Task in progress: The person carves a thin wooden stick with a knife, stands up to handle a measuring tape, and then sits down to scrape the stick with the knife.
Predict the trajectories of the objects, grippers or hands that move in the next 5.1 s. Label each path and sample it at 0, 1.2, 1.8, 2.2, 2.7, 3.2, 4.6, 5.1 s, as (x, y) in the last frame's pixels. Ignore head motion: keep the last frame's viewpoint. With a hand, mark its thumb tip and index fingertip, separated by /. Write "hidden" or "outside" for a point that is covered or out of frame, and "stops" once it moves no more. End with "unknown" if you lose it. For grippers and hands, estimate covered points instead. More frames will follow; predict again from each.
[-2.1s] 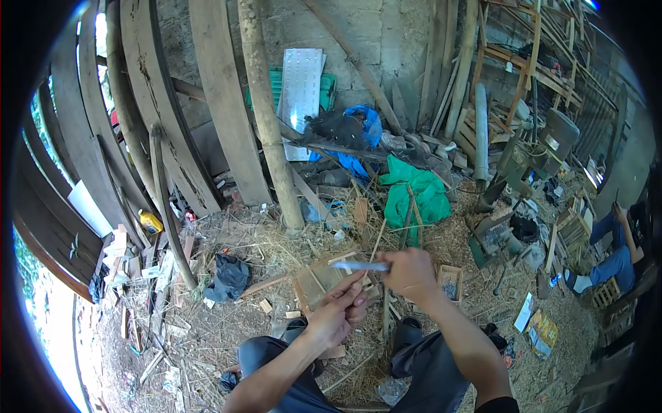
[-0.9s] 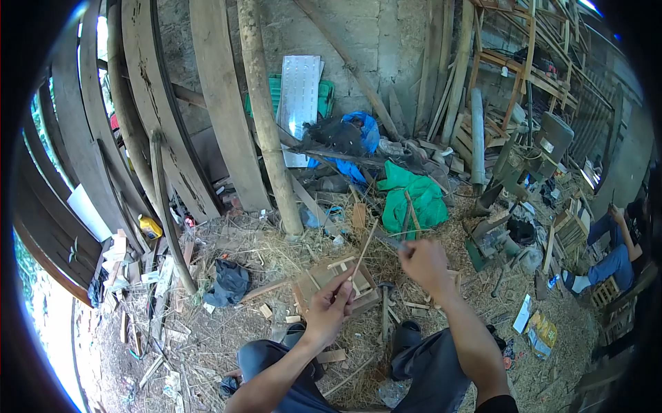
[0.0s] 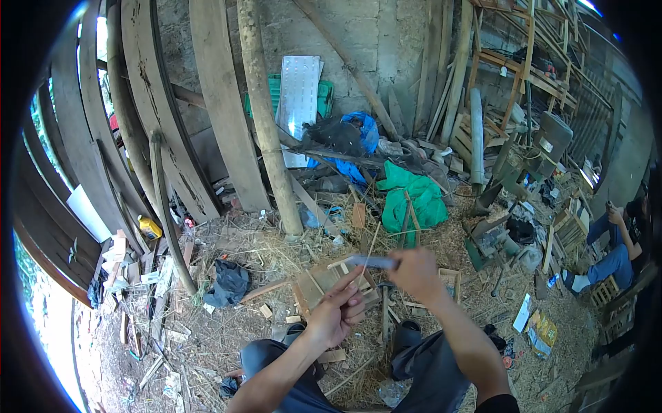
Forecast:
knife with steel blade: (383, 262) (387, 255) (392, 241) (368, 274) (372, 271) (391, 245) (407, 224) (384, 266)
thin wooden stick: (370, 254) (370, 249) (371, 264) (371, 257) (372, 251) (371, 255) (371, 269) (344, 267)
left hand: (353, 285)/(361, 269) (352, 286)/(357, 271) (354, 287)/(364, 274) (355, 283)/(360, 271) (353, 284)/(362, 269) (354, 284)/(361, 272) (370, 294)/(371, 291) (308, 260)/(320, 259)
right hand: (388, 266)/(390, 261) (399, 256)/(403, 259) (407, 245)/(409, 247) (386, 271)/(386, 268) (382, 271)/(387, 269) (400, 252)/(404, 255) (382, 244)/(377, 242) (376, 271)/(374, 266)

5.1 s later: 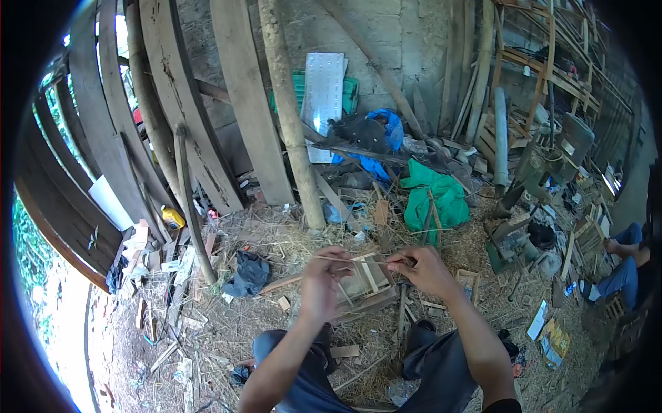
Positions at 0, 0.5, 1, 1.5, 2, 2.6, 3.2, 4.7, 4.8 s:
knife with steel blade: (401, 262) (398, 262) (396, 259) (389, 266) (409, 230) (389, 263) (383, 270) (426, 224) (417, 240)
thin wooden stick: (362, 261) (371, 273) (384, 238) (398, 247) (395, 260) (396, 243) (392, 243) (390, 254) (392, 244)
left hand: (326, 252)/(339, 252) (363, 279)/(374, 281) (368, 274)/(372, 267) (380, 281)/(386, 284) (379, 287)/(387, 281) (378, 277)/(389, 274) (379, 278)/(384, 276) (381, 267)/(381, 266) (380, 265)/(381, 265)
right hand: (393, 267)/(392, 261) (408, 261)/(396, 252) (406, 252)/(410, 254) (397, 266)/(399, 264) (424, 238)/(427, 241) (402, 262)/(405, 262) (396, 265)/(400, 267) (400, 243)/(398, 242) (400, 249)/(399, 247)

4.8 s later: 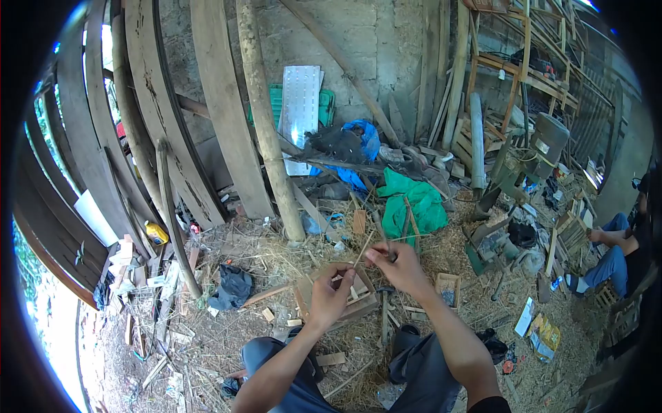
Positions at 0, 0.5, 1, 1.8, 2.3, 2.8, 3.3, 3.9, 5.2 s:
knife with steel blade: (387, 246) (402, 234) (406, 226) (404, 223) (369, 257) (362, 270) (391, 237) (363, 267) (410, 230)
thin wooden stick: (363, 251) (368, 262) (360, 262) (351, 263) (354, 263) (356, 261) (352, 260) (369, 246) (343, 257)
left hand: (352, 271)/(353, 272) (358, 286)/(365, 280) (349, 287)/(357, 281) (340, 285)/(351, 281) (344, 281)/(353, 275) (344, 283)/(355, 280) (341, 281)/(352, 279) (350, 287)/(358, 289) (305, 262)/(311, 263)
right hand: (370, 255)/(370, 254) (403, 238)/(407, 239) (405, 235)/(408, 240) (410, 230)/(414, 233) (380, 253)/(382, 253) (373, 266)/(378, 266) (368, 250)/(365, 256) (361, 268)/(368, 273) (387, 242)/(382, 246)

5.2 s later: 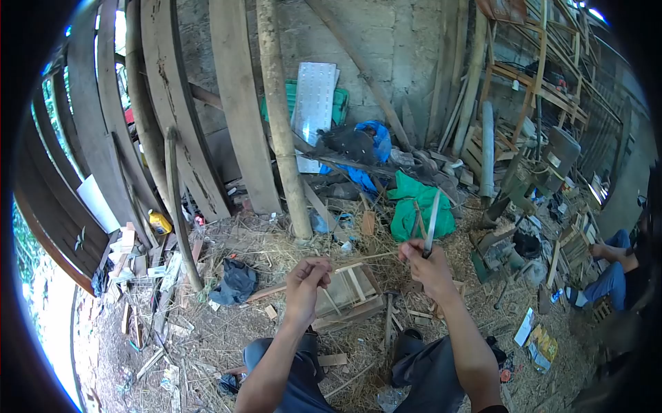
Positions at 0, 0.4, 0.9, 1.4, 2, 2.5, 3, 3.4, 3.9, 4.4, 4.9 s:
knife with steel blade: (430, 235) (407, 246) (366, 279) (370, 277) (419, 234) (397, 231) (326, 253) (348, 257) (393, 217) (378, 235) (351, 268)
thin wooden stick: (362, 259) (379, 250) (376, 237) (376, 242) (384, 255) (337, 248) (301, 218) (348, 232) (370, 248) (365, 252) (370, 238)
left hand: (324, 262)/(329, 263) (362, 287)/(364, 280) (363, 289)/(360, 287) (365, 289)/(361, 285) (365, 291)/(359, 284) (295, 245)/(300, 243) (305, 241)/(313, 238) (341, 261)/(347, 248) (353, 279)/(363, 265) (348, 280)/(360, 270) (347, 273)/(356, 273)
right hand: (407, 246)/(402, 250) (391, 252)/(390, 256) (375, 279)/(374, 273) (376, 278)/(377, 273) (398, 244)/(392, 240) (378, 244)/(375, 248) (331, 254)/(330, 260) (360, 265)/(358, 256) (405, 232)/(405, 228) (386, 248)/(385, 244) (364, 274)/(364, 265)

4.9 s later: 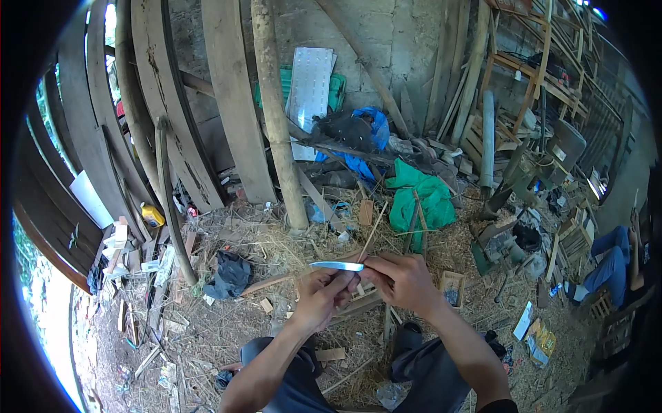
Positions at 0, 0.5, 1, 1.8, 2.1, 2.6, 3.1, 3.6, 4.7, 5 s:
knife with steel blade: (352, 266) (393, 227) (388, 223) (363, 262) (427, 213) (355, 260) (375, 234) (379, 239) (384, 228) (381, 235)
thin wooden stick: (372, 233) (367, 235) (375, 253) (383, 242) (352, 243) (371, 242) (363, 253) (381, 249) (366, 249) (379, 250)
left hand: (348, 272)/(358, 271) (344, 268)/(357, 254) (359, 274)/(371, 272) (356, 277)/(365, 273) (337, 271)/(347, 269) (351, 274)/(357, 278) (352, 274)/(358, 279) (360, 277)/(368, 284) (355, 269)/(361, 277) (360, 275)/(367, 283)
right hand: (366, 273)/(366, 263) (400, 241)/(399, 240) (394, 238)/(381, 229) (380, 270)/(369, 262) (432, 218)/(422, 219) (366, 266)/(360, 268) (389, 234)/(385, 239) (391, 246)/(380, 246) (394, 237)/(384, 238) (389, 240)/(380, 243)

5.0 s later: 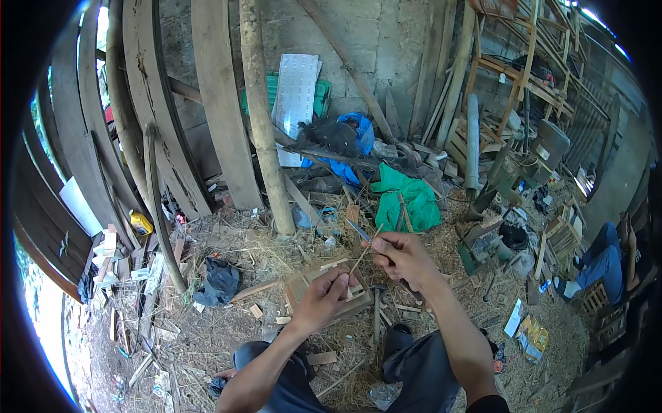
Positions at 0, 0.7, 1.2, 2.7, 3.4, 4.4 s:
knife with steel blade: (365, 236) (369, 236) (364, 240) (414, 210) (386, 241) (350, 256)
thin wooden stick: (364, 252) (365, 252) (363, 253) (353, 246) (338, 254) (369, 232)
left hand: (346, 276)/(353, 284) (348, 278)/(354, 288) (347, 280)/(353, 286) (338, 279)/(345, 285) (306, 251)/(314, 251) (345, 278)/(351, 278)
right hand: (374, 242)/(365, 245) (378, 244)/(368, 247) (375, 247)/(363, 248) (417, 218)/(411, 225) (375, 259)/(374, 258) (362, 262)/(357, 270)

